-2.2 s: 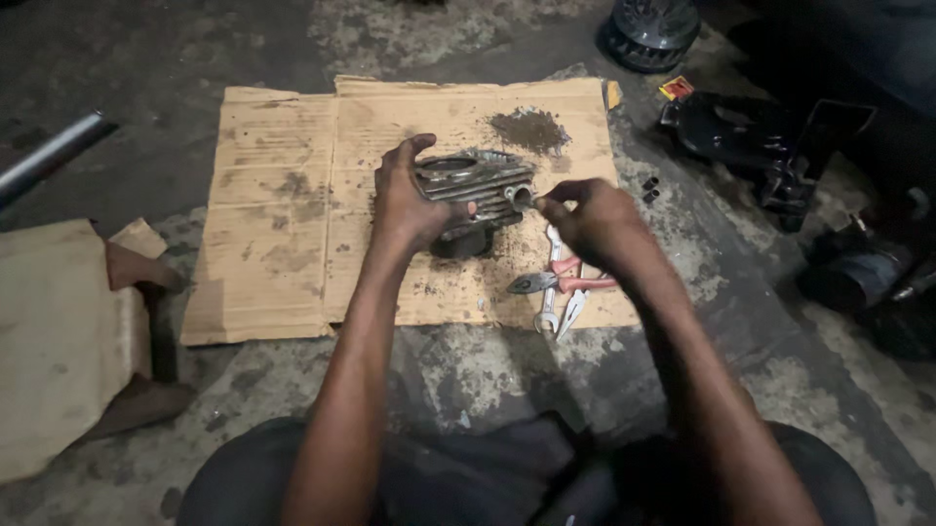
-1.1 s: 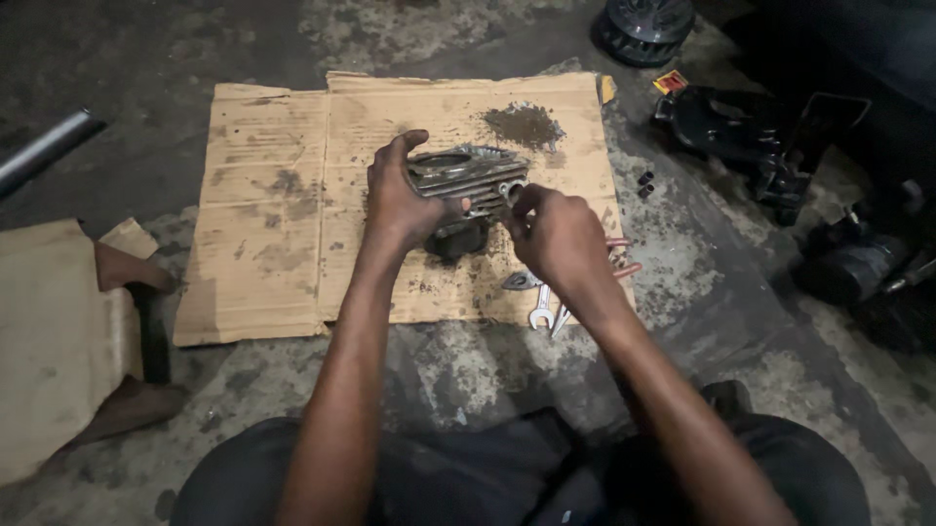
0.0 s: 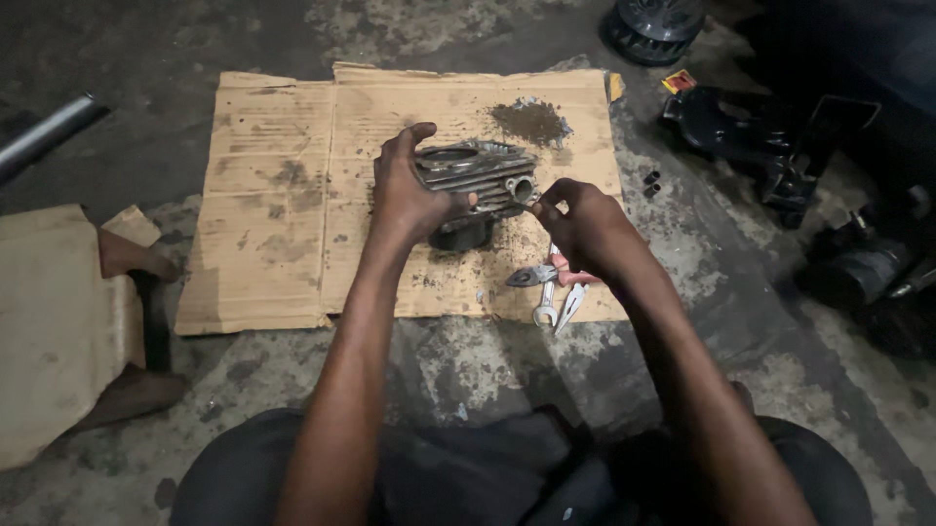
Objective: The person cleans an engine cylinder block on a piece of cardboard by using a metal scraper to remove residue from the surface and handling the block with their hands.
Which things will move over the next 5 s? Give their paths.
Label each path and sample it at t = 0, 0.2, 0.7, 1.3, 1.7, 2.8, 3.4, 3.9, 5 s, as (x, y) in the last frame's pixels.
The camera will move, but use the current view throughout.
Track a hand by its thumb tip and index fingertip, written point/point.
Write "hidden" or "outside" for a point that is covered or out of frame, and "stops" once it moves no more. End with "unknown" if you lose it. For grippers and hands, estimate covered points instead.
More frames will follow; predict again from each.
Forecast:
flat metal scraper blade: (529, 207) (519, 211) (529, 212) (507, 215) hidden hidden hidden hidden hidden
right hand: (538, 211)/(542, 217) (531, 222)/(537, 215) (529, 216)/(531, 205) (512, 222)/(512, 208) (519, 215)/(514, 218) (513, 215)/(513, 199) (515, 205)/(521, 198) (519, 202)/(533, 200) (503, 198)/(514, 205)

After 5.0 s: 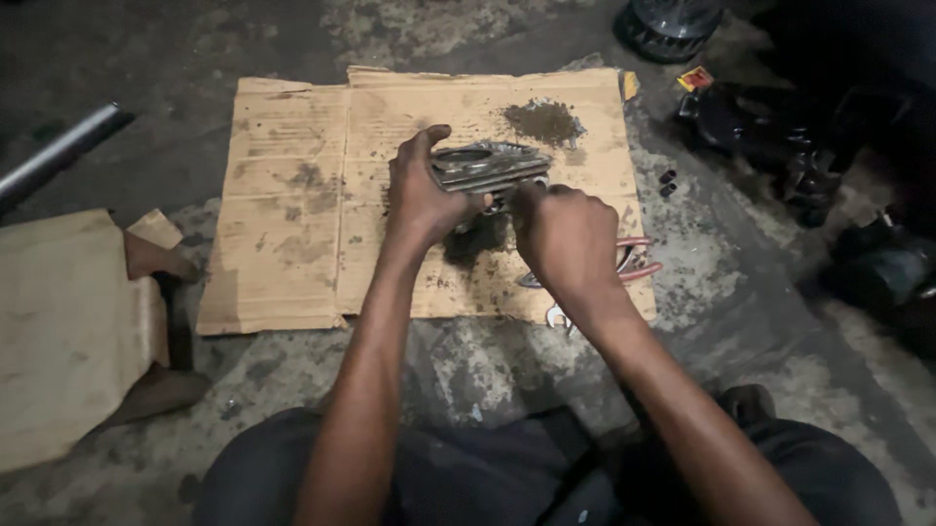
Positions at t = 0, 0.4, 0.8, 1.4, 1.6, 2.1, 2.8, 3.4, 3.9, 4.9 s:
metal engine cylinder block: (483, 186) (482, 184) (486, 186) (486, 187) (482, 188) (483, 187) (481, 193) (503, 221) (506, 185) (446, 189)
flat metal scraper blade: hidden hidden hidden hidden hidden (516, 204) (584, 153) hidden hidden (550, 185)
left hand: (482, 202)/(441, 130) (483, 203)/(442, 130) (486, 202)/(444, 131) (482, 201)/(442, 131) (482, 202)/(441, 131) (478, 202)/(442, 131) (481, 167)/(408, 145) (502, 227)/(481, 176) (504, 226)/(453, 148) (433, 189)/(399, 172)
right hand: (516, 200)/(527, 207) (516, 203)/(521, 207) (519, 204)/(520, 198) (516, 202)/(522, 202) (516, 200)/(524, 195) (520, 198)/(537, 198) (606, 163)/(607, 164) (563, 207)/(551, 228) (568, 182)/(570, 173) (546, 195)/(556, 181)

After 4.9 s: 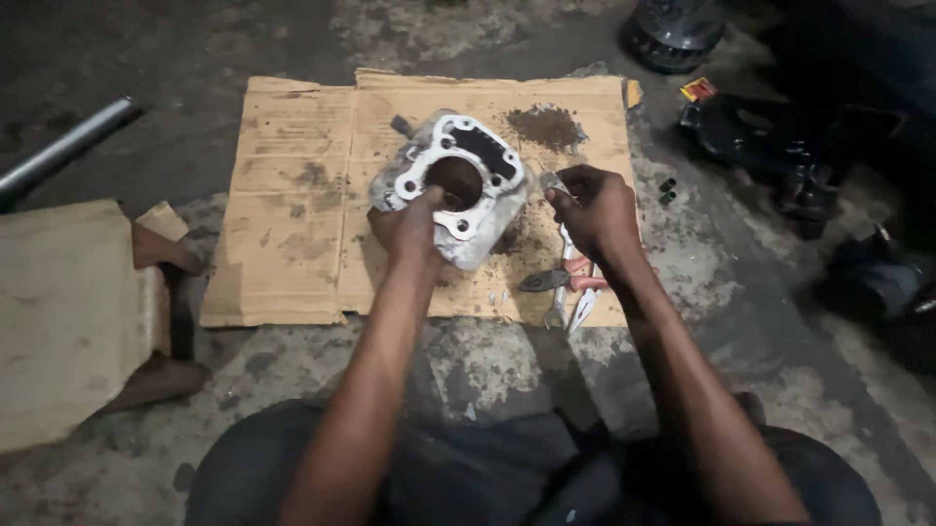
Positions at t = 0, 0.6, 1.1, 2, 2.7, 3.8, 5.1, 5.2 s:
metal engine cylinder block: (450, 187) (470, 188) (469, 191) (403, 171) (323, 183) (307, 165) (332, 178) (332, 180)
flat metal scraper blade: (553, 184) (557, 202) (535, 212) (548, 202) hidden hidden (516, 185) (523, 205)
silver open-end wrench: (563, 275) (563, 275) (563, 275) (563, 275) (563, 275) (563, 275) (537, 279) (538, 284)
left hand: (438, 187)/(405, 169) (462, 190)/(396, 177) (460, 190)/(403, 174) (392, 169)/(317, 165) (308, 191)/(303, 197) (293, 176)/(298, 186) (323, 182)/(286, 228) (322, 185)/(287, 229)
right hand: (549, 194)/(560, 180) (557, 207)/(569, 202) (538, 207)/(544, 204) (548, 223)/(552, 200) (487, 219)/(475, 209) (428, 163)/(423, 145) (518, 210)/(510, 193) (533, 242)/(521, 214)

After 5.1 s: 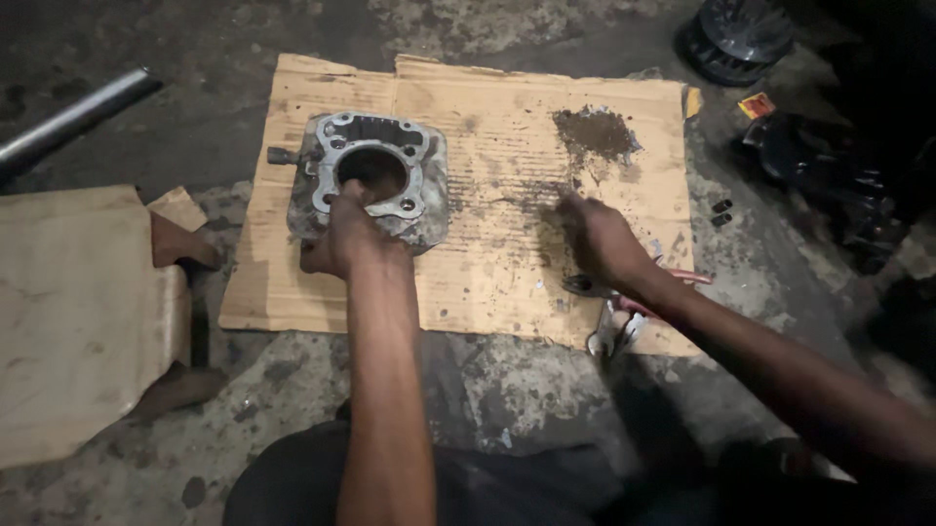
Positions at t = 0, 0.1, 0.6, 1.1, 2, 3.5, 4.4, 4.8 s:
metal engine cylinder block: (370, 178) (370, 181) (370, 181) (368, 180) (370, 179) (375, 179) (375, 173) (412, 173)
flat metal scraper blade: (566, 197) (572, 220) (536, 272) (501, 323) hidden hidden (556, 274) (566, 223)
red-handled combination pliers: (622, 289) (619, 292) (662, 306) (655, 315) stops
silver open-end wrench: (608, 316) (606, 320) (627, 312) stops
needle-nose pliers: (632, 327) (628, 332) (647, 339) (666, 346) stops
left hand: (362, 183)/(316, 230) (361, 187)/(317, 231) (362, 186)/(314, 235) (361, 184)/(313, 232) (364, 185)/(313, 229) (366, 183)/(315, 234) (364, 181)/(313, 226) (390, 178)/(393, 174)
right hand: (566, 226)/(559, 206) (581, 262)/(569, 229) (634, 343)/(606, 330) (538, 339)/(519, 320) (555, 196)/(553, 189) (560, 169)/(547, 156) (571, 281)/(574, 275) (566, 223)/(554, 210)

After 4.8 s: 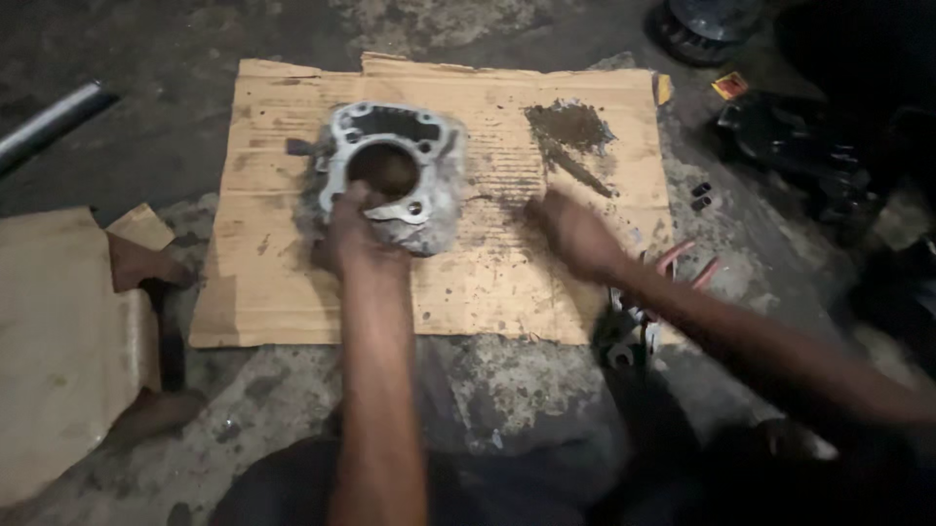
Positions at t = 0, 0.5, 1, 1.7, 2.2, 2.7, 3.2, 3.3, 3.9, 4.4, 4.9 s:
metal engine cylinder block: (383, 175) (450, 185) (469, 199) (471, 198) (477, 199) (475, 200) (475, 197) (475, 196) (475, 199) (478, 201) (460, 220)
flat metal scraper blade: (542, 218) (551, 153) (584, 153) (554, 141) (571, 144) (588, 147) (603, 150) (627, 165) (562, 160) (583, 168) (604, 175)
left hand: (361, 182)/(364, 177) (417, 188)/(427, 187) (442, 198)/(432, 203) (444, 197)/(433, 195) (448, 199)/(430, 187) (448, 199)/(425, 193) (446, 195)/(424, 187) (443, 193)/(413, 190) (449, 196)/(421, 184) (448, 196)/(424, 188) (446, 227)/(401, 251)
right hand: (543, 218)/(530, 206) (568, 170)/(568, 154) (599, 158)/(588, 149) (568, 144)/(560, 134) (557, 159)/(555, 151) (631, 203)/(627, 195) (617, 151)/(603, 151) (641, 160)/(624, 161) (579, 172)/(570, 158) (563, 135)/(561, 126) (599, 184)/(609, 184)

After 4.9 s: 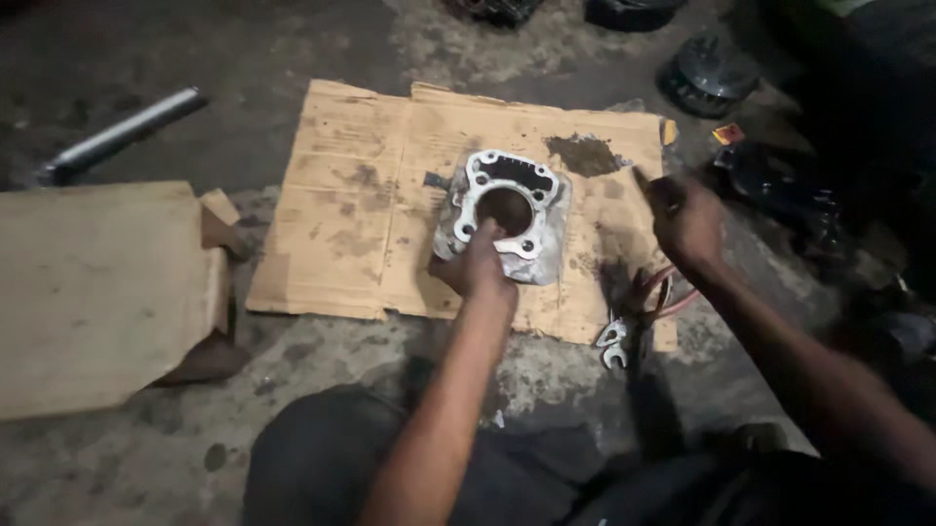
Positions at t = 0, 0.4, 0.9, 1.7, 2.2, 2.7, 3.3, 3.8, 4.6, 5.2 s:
metal engine cylinder block: (503, 215) (508, 198) (518, 227) (532, 204) (542, 200) (540, 202) (543, 208) (547, 211) (552, 207) (545, 212)
flat metal scraper blade: (646, 186) (619, 175) (631, 206) (665, 210) (684, 201) (671, 210) (648, 213) (647, 215) (688, 215) (699, 224)
left hand: (490, 220)/(444, 238) (482, 197)/(396, 226) (506, 241)/(449, 182) (520, 214)/(488, 201) (532, 214)/(451, 221) (523, 216)/(452, 220) (525, 225)/(459, 219) (530, 218)/(473, 204) (529, 218)/(456, 211) (524, 224)/(458, 214)
right hand: (641, 194)/(650, 195) (635, 196)/(652, 173) (639, 201)/(637, 205) (646, 215)/(665, 206) (655, 205)/(670, 203) (639, 221)/(640, 243) (626, 231)/(639, 247) (629, 236)/(639, 244) (643, 238)/(653, 255) (641, 245)/(653, 262)

